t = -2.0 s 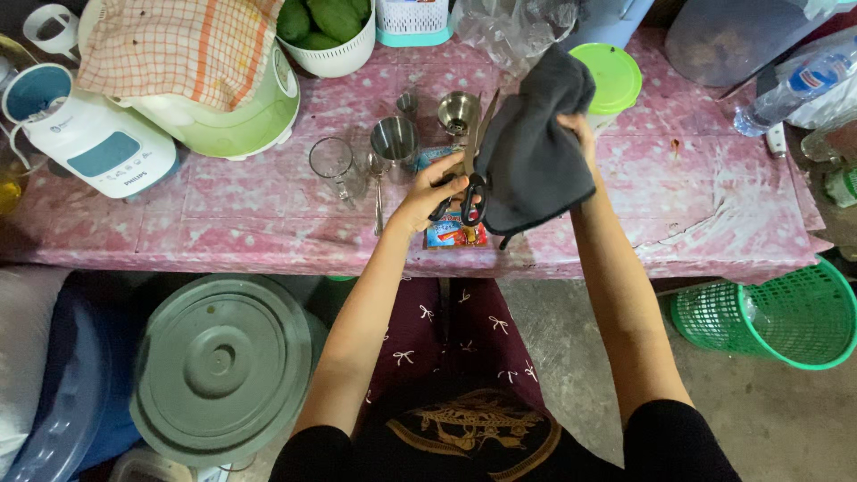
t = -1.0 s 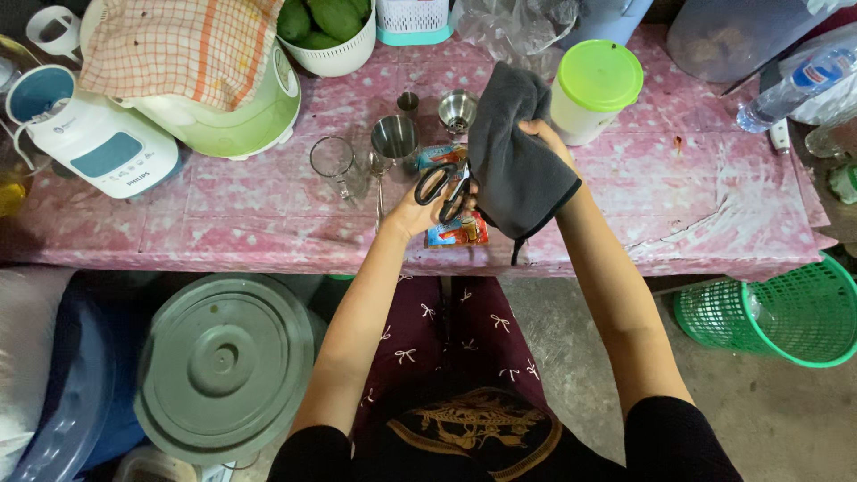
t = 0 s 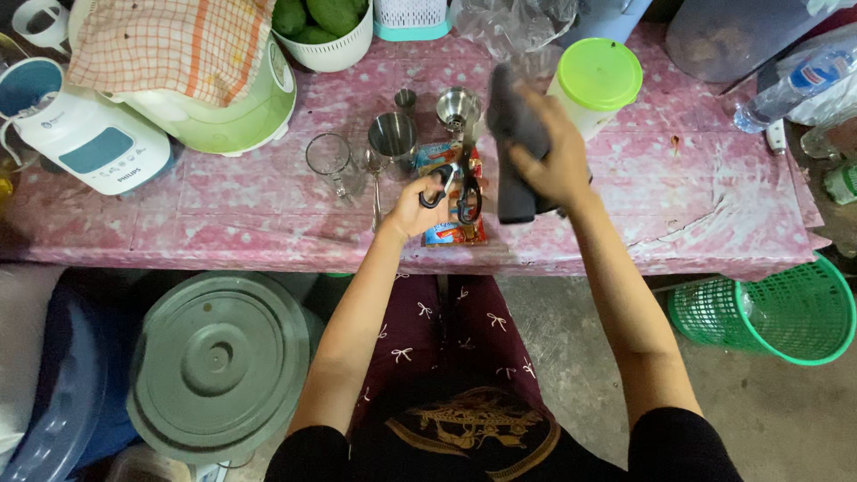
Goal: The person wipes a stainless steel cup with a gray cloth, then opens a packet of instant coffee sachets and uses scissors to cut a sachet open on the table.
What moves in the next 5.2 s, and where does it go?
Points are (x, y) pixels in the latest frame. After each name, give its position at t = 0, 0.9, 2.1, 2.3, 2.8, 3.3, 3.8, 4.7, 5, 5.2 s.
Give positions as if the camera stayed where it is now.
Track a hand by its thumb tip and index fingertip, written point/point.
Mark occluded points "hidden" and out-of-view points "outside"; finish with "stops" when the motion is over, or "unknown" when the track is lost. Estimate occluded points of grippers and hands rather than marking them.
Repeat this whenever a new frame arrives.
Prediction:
black-handled scissors: (463, 163) (460, 142) (454, 169) (456, 157) (448, 138) (449, 130) (474, 150) (483, 145) (503, 131) (537, 113)
gray cloth: (517, 145) (485, 176) (582, 186) (576, 188) stops
strip of red and blue coffee sachets: (451, 195) (451, 195) (451, 195) (451, 195) (451, 195) (451, 195) (451, 195) (453, 199) (460, 185) (468, 169)
left hand: (436, 180)/(461, 178) (418, 163)/(445, 163) (441, 196)/(447, 166) (450, 193)/(447, 153) (449, 159)/(439, 127) (460, 157)/(449, 121) (451, 167)/(458, 152) (434, 184)/(427, 179) (437, 169)/(432, 160) (456, 185)/(452, 168)
right hand: (514, 151)/(524, 96) (464, 204)/(428, 185) (553, 152)/(542, 125) (539, 156)/(536, 128) (466, 175)/(471, 160) (457, 177)/(459, 164) (472, 174)/(479, 163) (475, 176)/(488, 173) (484, 158)/(492, 157) (501, 141)/(510, 139)

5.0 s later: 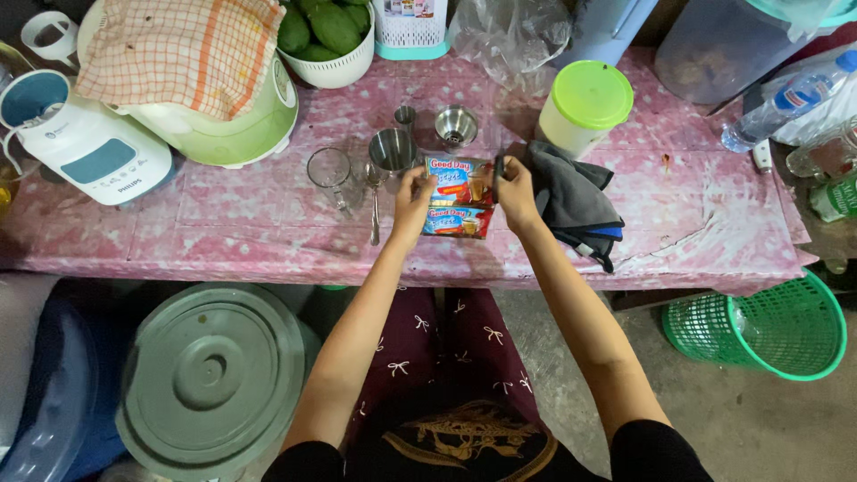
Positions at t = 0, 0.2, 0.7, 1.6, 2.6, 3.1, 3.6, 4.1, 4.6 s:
black-handled scissors: (499, 145) (533, 128) (537, 134) (525, 137) (531, 187) (562, 202) (552, 203) (545, 200) (532, 184)
strip of red and blue coffee sachets: (458, 198) (467, 184) (469, 189) (460, 181) (450, 192) (446, 191) (450, 192) (452, 191) (453, 182)
left hand: (434, 181)/(429, 172) (453, 198)/(449, 180) (466, 203)/(461, 184) (458, 196)/(451, 174) (448, 198)/(445, 181) (445, 195)/(440, 180) (448, 197)/(445, 181) (450, 196)/(445, 180) (453, 187)/(447, 170)
right hand: (480, 171)/(488, 170) (497, 155)/(506, 153) (505, 148)/(503, 152) (495, 172)/(503, 172) (536, 212)/(543, 213) (579, 223)/(580, 214) (558, 218)/(560, 213) (549, 215)/(557, 215) (542, 199)/(552, 200)

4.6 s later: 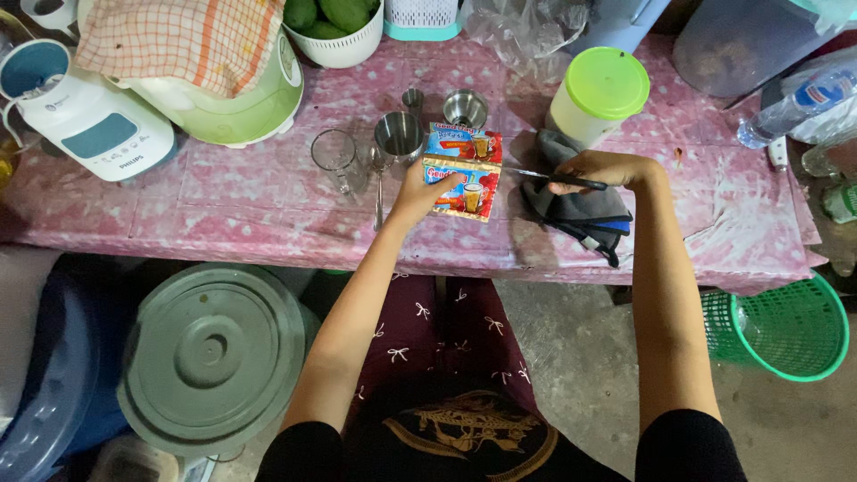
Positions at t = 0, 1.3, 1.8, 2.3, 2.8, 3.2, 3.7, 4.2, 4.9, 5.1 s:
black-handled scissors: (542, 175) (547, 160) (544, 158) (545, 161) (547, 163) (547, 164) (546, 163) (546, 163) (540, 164) (535, 163)
right hand: (552, 191)/(562, 193) (549, 174)/(565, 178) (549, 171)/(563, 177) (549, 174)/(561, 179) (552, 175)/(564, 181) (551, 177)/(564, 180) (551, 178)/(563, 182) (553, 180)/(558, 180) (545, 178)/(563, 186) (541, 176)/(565, 184)

